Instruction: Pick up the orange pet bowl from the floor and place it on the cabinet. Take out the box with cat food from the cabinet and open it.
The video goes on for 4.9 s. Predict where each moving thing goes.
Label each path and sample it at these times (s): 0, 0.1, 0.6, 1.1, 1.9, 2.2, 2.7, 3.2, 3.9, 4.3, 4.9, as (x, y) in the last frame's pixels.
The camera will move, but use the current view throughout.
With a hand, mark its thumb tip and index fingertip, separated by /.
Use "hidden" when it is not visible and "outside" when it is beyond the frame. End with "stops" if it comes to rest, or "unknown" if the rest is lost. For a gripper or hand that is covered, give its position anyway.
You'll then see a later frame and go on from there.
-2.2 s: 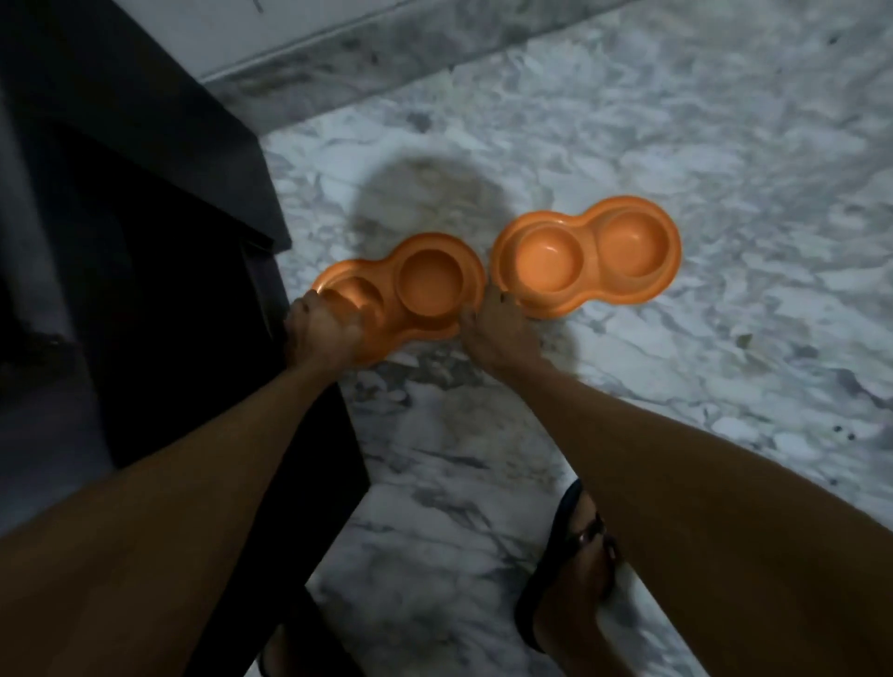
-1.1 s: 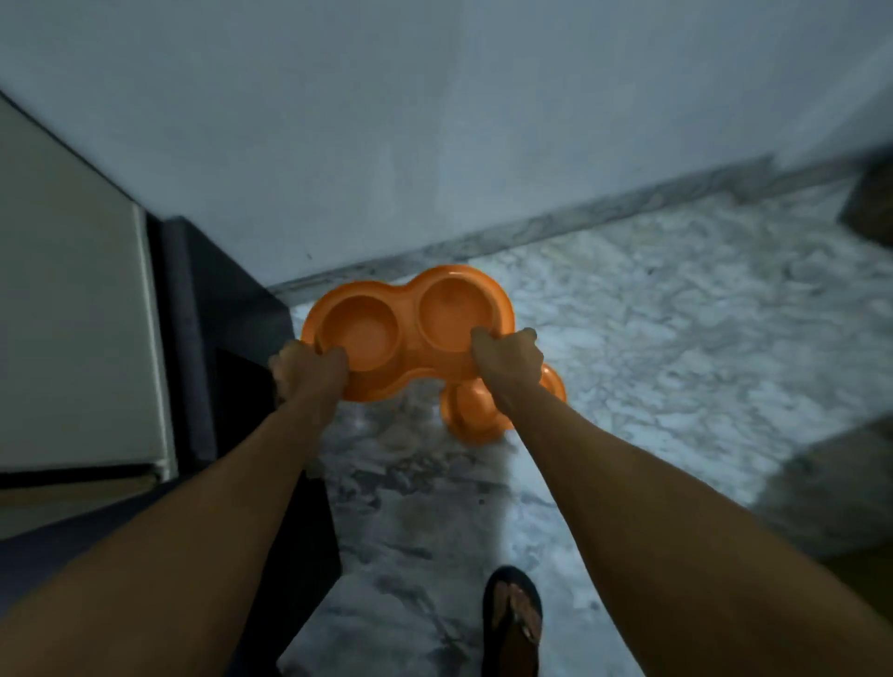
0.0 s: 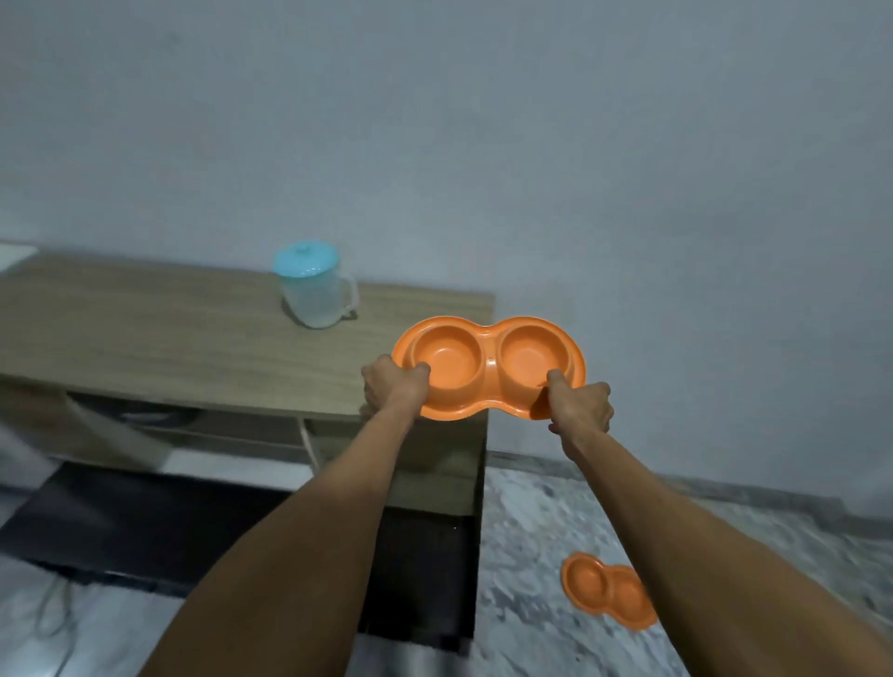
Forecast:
orange double pet bowl: (488, 366) (432, 366) (249, 355) (204, 328) (210, 337) stops
clear plastic cat food box: (151, 415) (151, 415) (151, 415) (151, 415) (151, 415) (151, 415) (151, 415) (151, 415) (151, 415) (143, 420) (19, 428)
clear box lid with sticker: hidden hidden hidden hidden hidden hidden hidden (150, 402) (150, 402) (143, 411) (17, 417)
left hand: (426, 360)/(409, 365) (364, 362)/(347, 368) (168, 355)/(153, 359) (131, 321)/(119, 329) (148, 319)/(144, 331) (150, 317)/(145, 335) (74, 333)/(84, 341) (20, 441)/(35, 444) (128, 408)/(139, 406) (116, 414)/(133, 412) outside/(0, 420)
right hand: (549, 369)/(577, 389) (490, 367)/(524, 385) (300, 352)/(337, 368) (240, 321)/(279, 339) (240, 335)/(267, 357) (237, 335)/(262, 362) (192, 366)/(225, 384) (141, 451)/(164, 460) (190, 411)/(201, 407) (166, 419)/(167, 424) (49, 436)/(51, 430)

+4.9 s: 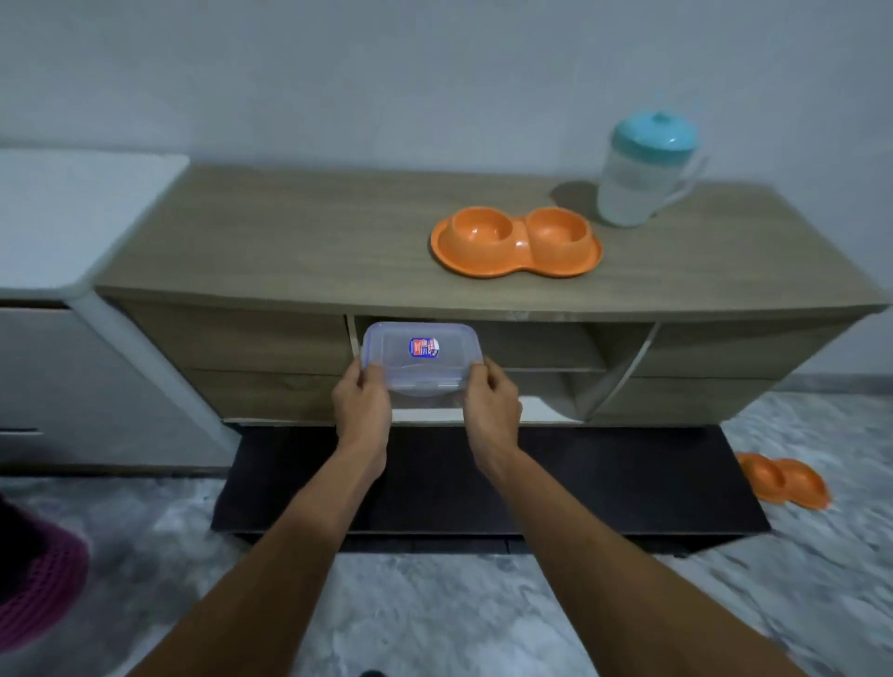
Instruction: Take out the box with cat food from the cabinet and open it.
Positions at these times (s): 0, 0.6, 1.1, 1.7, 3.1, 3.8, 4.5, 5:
clear plastic cat food box: (421, 364) (383, 211) (360, 200) (362, 221) (373, 223) (370, 214) (374, 221) (370, 206)
clear box lid with sticker: (421, 350) (383, 191) (360, 185) (362, 208) (375, 212) (370, 203) (372, 212) (370, 199)
left hand: (377, 366)/(393, 357) (324, 216)/(344, 207) (323, 205)/(334, 199) (325, 227)/(333, 218) (328, 170)/(334, 207) (327, 196)/(323, 230) (368, 215)/(356, 235) (343, 187)/(331, 225)
right hand: (477, 368)/(457, 363) (454, 208)/(434, 209) (411, 202)/(396, 202) (411, 220)/(408, 225) (421, 188)/(419, 211) (400, 170)/(408, 187) (371, 178)/(388, 202) (385, 163)/(401, 182)

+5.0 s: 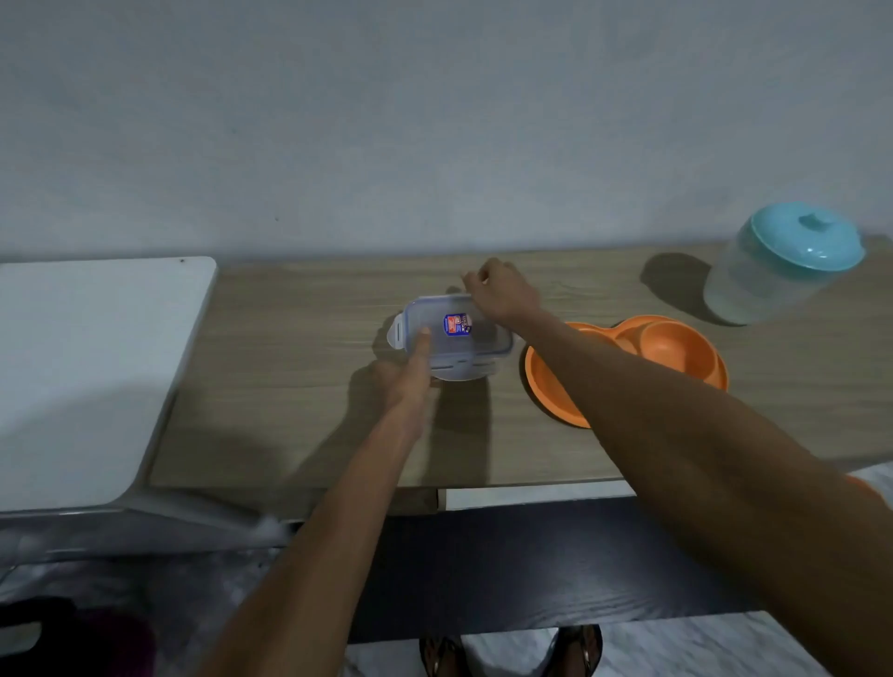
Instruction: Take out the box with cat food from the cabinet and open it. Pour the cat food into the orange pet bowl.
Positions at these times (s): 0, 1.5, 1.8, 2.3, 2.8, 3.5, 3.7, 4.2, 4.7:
clear plastic cat food box: (456, 341) (458, 346) (458, 346) (454, 341) (455, 330) (690, 317) (713, 327) (689, 329) (682, 330)
clear box lid with sticker: (453, 328) (468, 445) (461, 434) stops
left hand: (426, 327)/(404, 354) (415, 438)/(407, 437) (434, 438)/(390, 405) (487, 453)/(452, 399) (482, 452)/(451, 398) (593, 423)/(550, 385) (588, 422)/(545, 389) stops
right hand: (464, 273)/(479, 286) (521, 424)/(524, 428) (515, 411)/(522, 407) (501, 325)/(518, 334) (481, 322)/(493, 327) (710, 323)/(716, 326) (711, 335)/(738, 349) (681, 344)/(707, 341) (678, 355)/(699, 347)

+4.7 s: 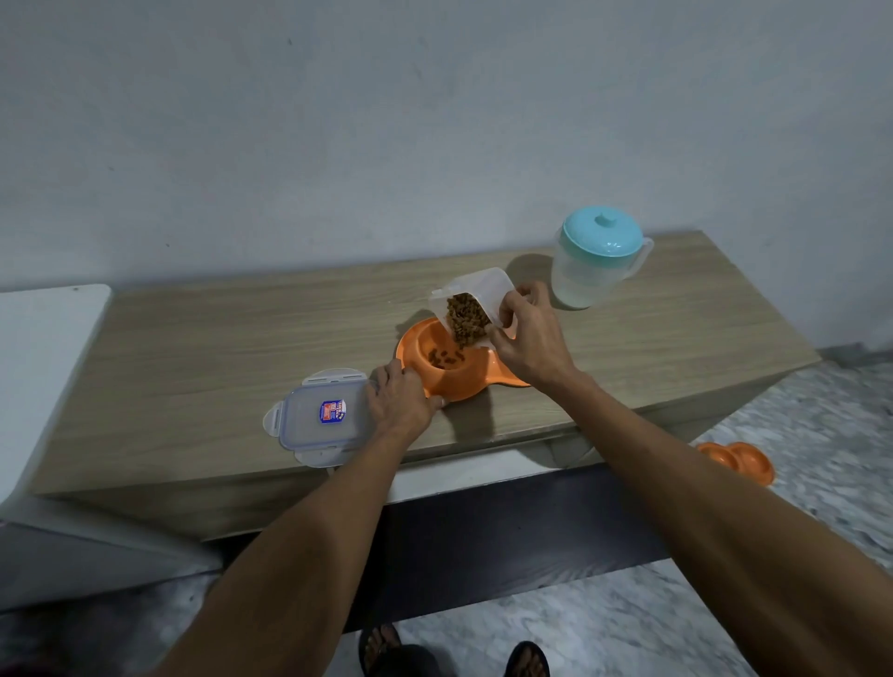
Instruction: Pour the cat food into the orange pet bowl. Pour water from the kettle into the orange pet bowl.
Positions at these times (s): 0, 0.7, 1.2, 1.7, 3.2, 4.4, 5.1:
clear plastic cat food box: (474, 306) (476, 304) (490, 306) (461, 298) (370, 291) stops
plastic water jug with blue lid: (597, 255) (597, 255) (597, 255) (597, 255) (597, 255) (585, 259) (579, 287)
left hand: (445, 398)/(413, 378) (447, 397)/(414, 378) (448, 399)/(414, 377) (446, 398)/(414, 375) (500, 362)/(454, 317) (539, 366)/(482, 321) (541, 365)/(486, 320)
right hand: (493, 329)/(506, 321) (494, 323)/(510, 318) (525, 308)/(537, 317) (502, 303)/(506, 307) (559, 272)/(551, 282) (637, 223)/(625, 253) (605, 233)/(622, 260)

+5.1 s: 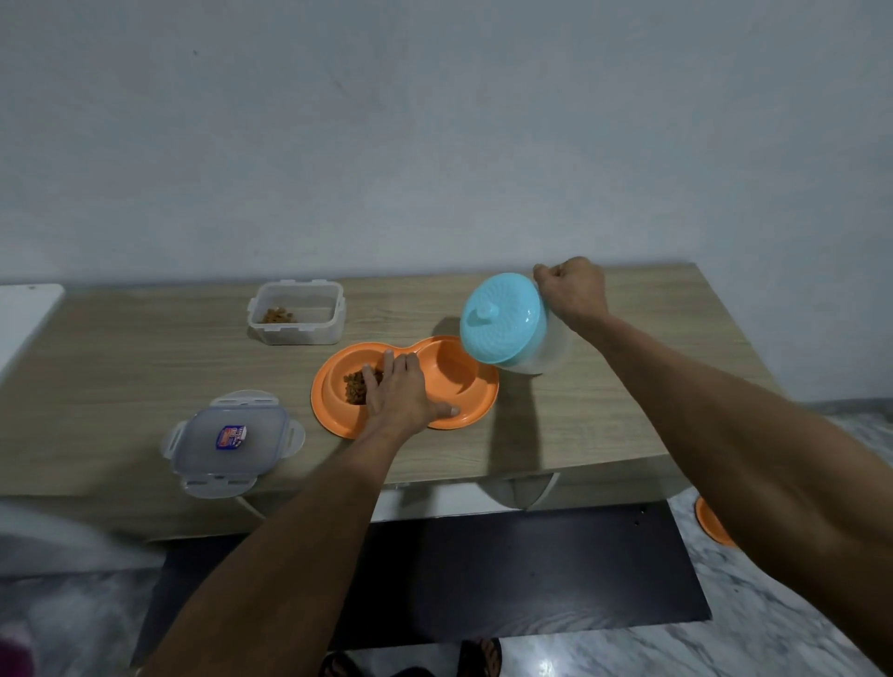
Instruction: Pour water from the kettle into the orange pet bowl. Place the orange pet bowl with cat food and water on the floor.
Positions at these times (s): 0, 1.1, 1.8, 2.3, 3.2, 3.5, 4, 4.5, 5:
plastic water jug with blue lid: (515, 324) (520, 315) (519, 313) (515, 309) (521, 287) (526, 288) stops
left hand: (460, 408)/(411, 351) (460, 409)/(410, 352) (460, 408)/(410, 352) (459, 408)/(411, 353) (459, 408)/(411, 352) (459, 408)/(411, 353) (457, 408)/(410, 353) (353, 372)/(311, 372) (346, 378)/(332, 392)
right hand: (543, 267)/(556, 299) (543, 255)/(560, 283) (542, 252)/(559, 281) (548, 256)/(565, 277) (565, 264)/(574, 276) (570, 268)/(578, 280) (603, 273)/(588, 284) (507, 344)/(521, 363) (467, 379)/(493, 392)

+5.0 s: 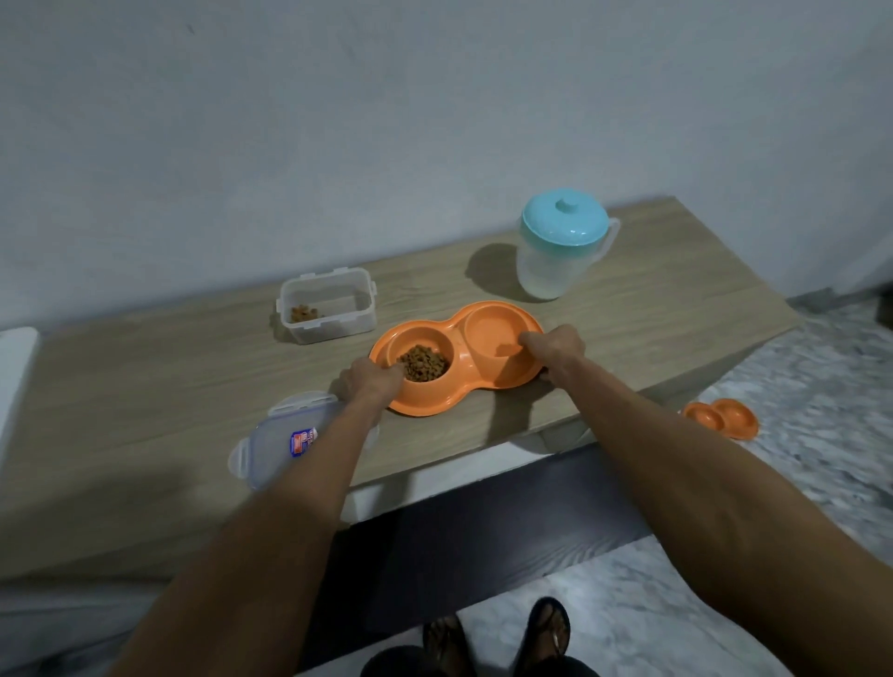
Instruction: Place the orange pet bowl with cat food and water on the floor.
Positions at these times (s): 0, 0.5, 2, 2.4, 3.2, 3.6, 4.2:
orange double pet bowl: (458, 356) (521, 365) outside (868, 358) (687, 424) (666, 435) (665, 434)
left hand: (401, 360)/(386, 378) (464, 361)/(446, 367) outside/(883, 372) (831, 358)/(812, 371) (654, 428)/(645, 435) (634, 442)/(620, 446) (633, 444)/(622, 447)
right hand: (517, 336)/(538, 345) (590, 351)/(607, 367) outside outside (709, 421)/(715, 424) (684, 431)/(691, 433) (682, 434)/(686, 435)

